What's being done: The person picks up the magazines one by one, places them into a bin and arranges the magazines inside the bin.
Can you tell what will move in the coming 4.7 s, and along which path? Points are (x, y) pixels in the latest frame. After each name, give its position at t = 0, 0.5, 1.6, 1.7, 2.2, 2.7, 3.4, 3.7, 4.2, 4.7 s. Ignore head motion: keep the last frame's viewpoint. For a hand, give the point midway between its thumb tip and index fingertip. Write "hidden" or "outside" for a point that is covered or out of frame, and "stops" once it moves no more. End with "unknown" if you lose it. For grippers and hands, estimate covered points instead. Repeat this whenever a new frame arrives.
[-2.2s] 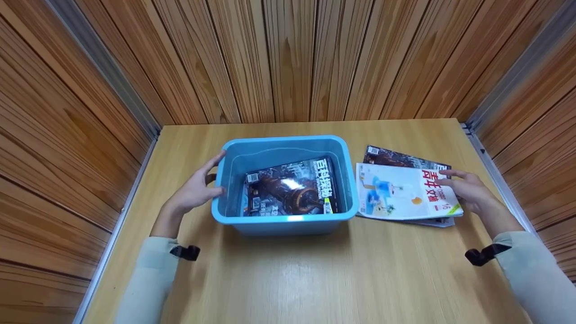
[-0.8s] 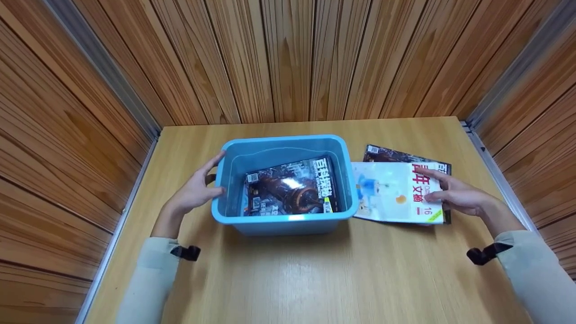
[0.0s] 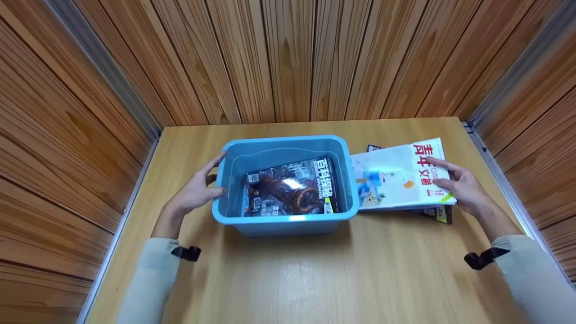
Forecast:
white magazine with red title: (400, 177) (399, 180) (397, 182) (397, 182) (399, 178) (402, 171) (414, 150) (418, 139) (421, 125) (411, 123)
right hand: (433, 169) (432, 171) (428, 172) (427, 174) (429, 170) (437, 165) (454, 143) (460, 134) (466, 121) (459, 124)

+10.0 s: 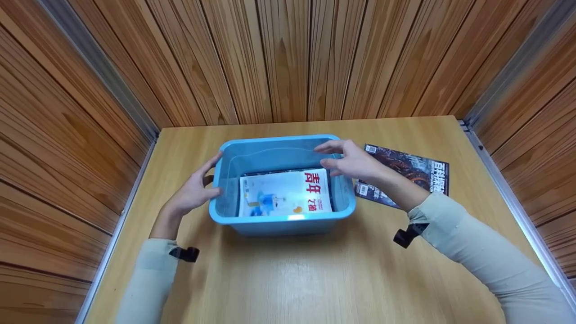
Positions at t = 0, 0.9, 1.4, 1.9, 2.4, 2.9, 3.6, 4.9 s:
right hand: (322, 156) (339, 146) (350, 146) (364, 150) (383, 157) (401, 163) (410, 173) (431, 170)

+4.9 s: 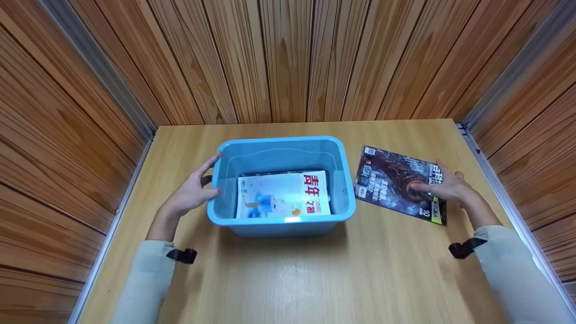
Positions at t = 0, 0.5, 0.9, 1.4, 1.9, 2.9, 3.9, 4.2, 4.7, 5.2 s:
dark sci-fi cover magazine: (401, 184) (401, 184) (401, 184) (403, 182) (406, 181) (405, 174) (400, 171) (401, 165) (402, 165) (409, 152)
right hand: (430, 173) (427, 178) (428, 181) (431, 181) (432, 178) (440, 168) (431, 170) (433, 166) (435, 165) (444, 155)

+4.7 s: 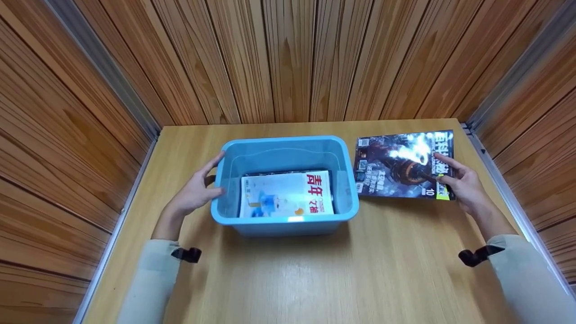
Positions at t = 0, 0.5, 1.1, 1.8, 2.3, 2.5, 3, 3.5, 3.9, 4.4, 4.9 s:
dark sci-fi cover magazine: (403, 165) (411, 153) (410, 152) (412, 151) (411, 151) (410, 151) (410, 152) (407, 153) (406, 153) (387, 152) (373, 160)
left hand: (229, 170) (229, 171) (238, 199) (252, 207) (270, 193) (275, 186) (292, 170) (307, 156) (318, 150) (319, 150) unknown
right hand: (439, 165) (448, 155) (448, 155) (450, 154) (451, 155) (451, 155) (450, 155) (447, 155) (446, 155) (426, 155) (412, 156)

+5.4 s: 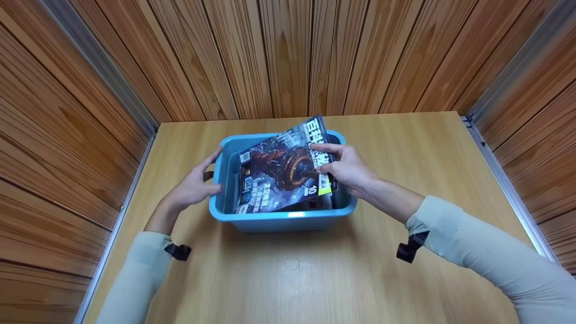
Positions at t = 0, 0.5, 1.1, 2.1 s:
dark sci-fi cover magazine: (283, 170) (279, 178) (278, 181) (283, 191)
right hand: (318, 157) (309, 163) (303, 169) (320, 175)

